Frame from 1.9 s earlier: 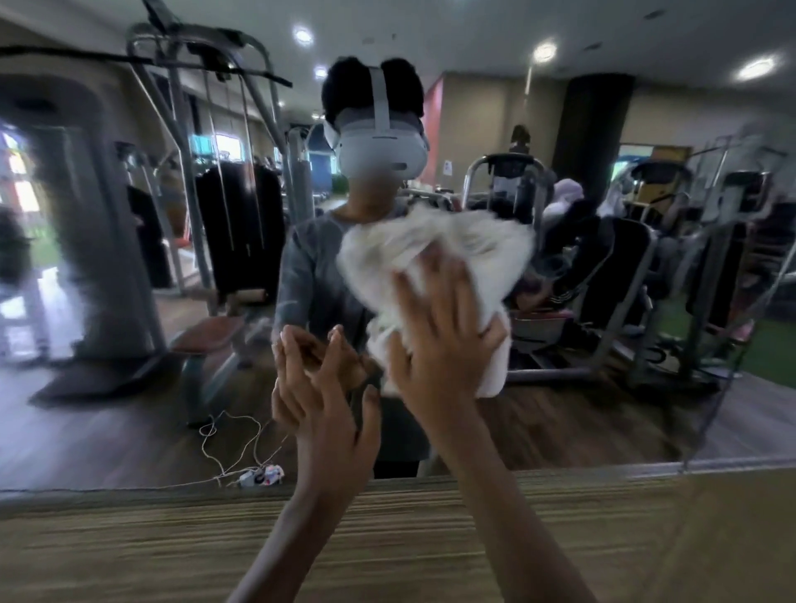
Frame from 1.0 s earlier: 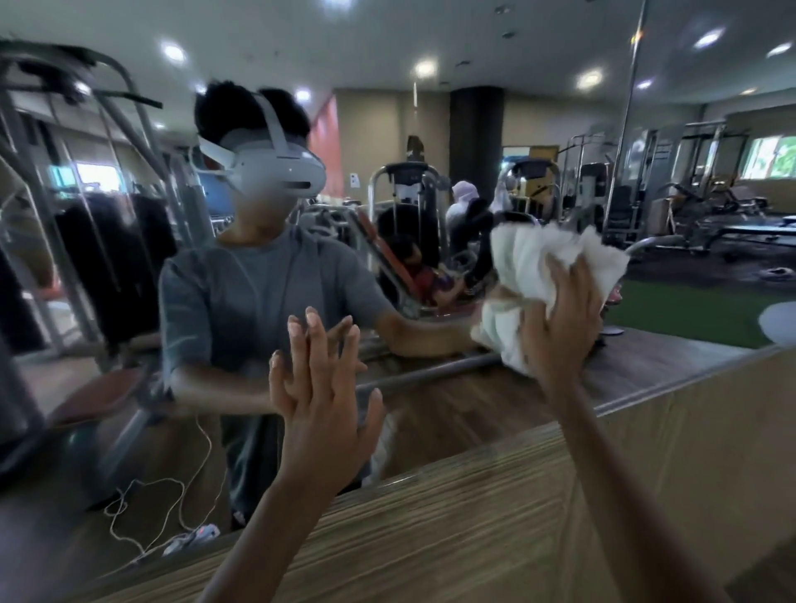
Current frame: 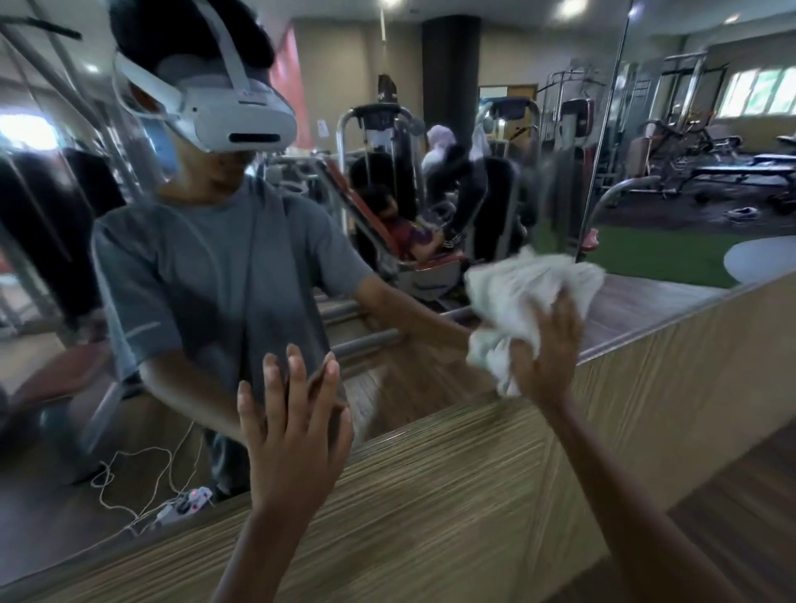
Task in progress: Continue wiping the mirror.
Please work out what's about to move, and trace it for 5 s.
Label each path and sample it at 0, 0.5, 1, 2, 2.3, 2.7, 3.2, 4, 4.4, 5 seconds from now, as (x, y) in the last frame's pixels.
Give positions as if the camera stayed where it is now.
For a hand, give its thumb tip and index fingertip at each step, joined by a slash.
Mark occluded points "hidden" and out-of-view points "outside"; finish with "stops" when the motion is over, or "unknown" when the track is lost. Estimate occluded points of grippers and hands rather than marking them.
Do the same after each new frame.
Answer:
white towel: (537, 305) (510, 329) (423, 377) (174, 484) (66, 393) outside outside outside outside outside
left hand: (343, 405)/(327, 355) (346, 411)/(328, 365) (245, 468)/(194, 439) (33, 578)/outside outside outside outside outside outside outside
right hand: (517, 330)/(526, 293) (489, 364)/(502, 326) (403, 408)/(405, 378) (154, 531)/(106, 516) (5, 473)/outside outside outside outside outside outside

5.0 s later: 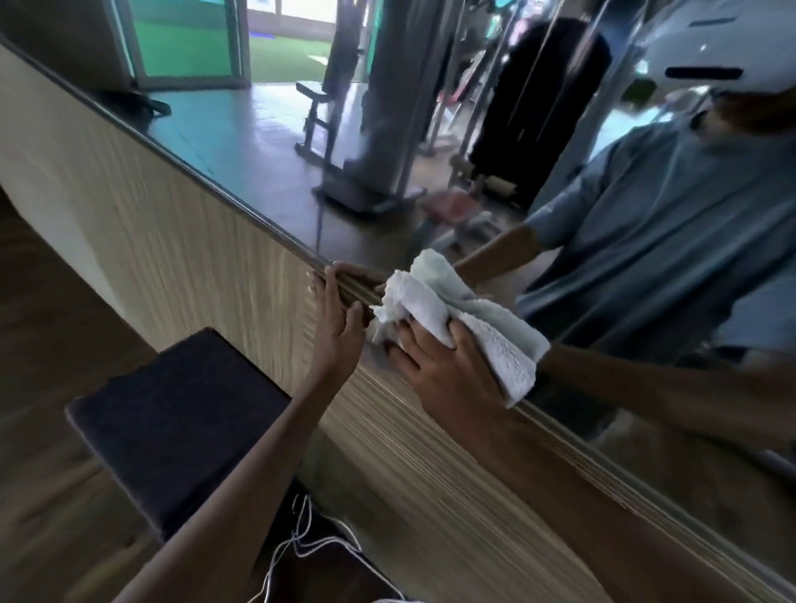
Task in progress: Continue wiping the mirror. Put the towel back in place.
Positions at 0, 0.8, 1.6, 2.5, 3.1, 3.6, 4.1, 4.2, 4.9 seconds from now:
white towel: (455, 333) outside outside outside outside outside (112, 239) (100, 241) (100, 256)
left hand: (355, 303)/(328, 275) outside outside outside outside outside (102, 213)/(132, 252) (102, 220)/(120, 245) (103, 208)/(124, 241)
right hand: (417, 357)/(399, 334) outside outside outside outside (6, 301)/outside (71, 246)/(116, 230) (65, 247)/(105, 228) (142, 260)/(133, 260)

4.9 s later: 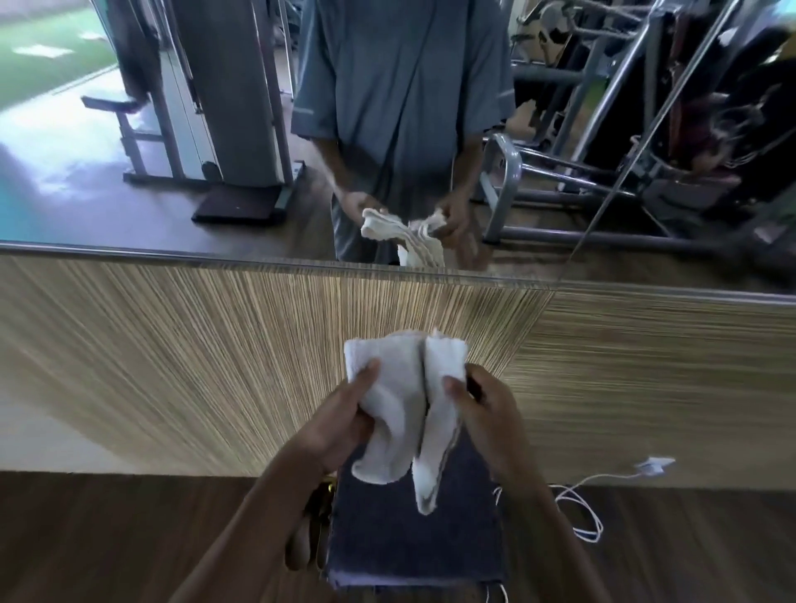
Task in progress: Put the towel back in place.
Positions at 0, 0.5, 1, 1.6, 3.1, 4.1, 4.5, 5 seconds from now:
white towel: (408, 404) (463, 373) (425, 488) (415, 481) (415, 502) (419, 501) (399, 494) (382, 486)
left hand: (377, 358)/(408, 375) (380, 323)/(383, 340) (360, 450)/(367, 446) (365, 518)/(345, 494) (382, 493)/(369, 461) (349, 550)/(342, 546) (330, 515)/(351, 519) (315, 504)/(346, 515)
right hand: (445, 380)/(442, 386) (561, 345)/(544, 337) (497, 461)/(493, 452) (464, 509)/(477, 517) (440, 467)/(463, 440) (478, 560)/(486, 566) (429, 514)/(431, 510) (352, 535)/(364, 502)

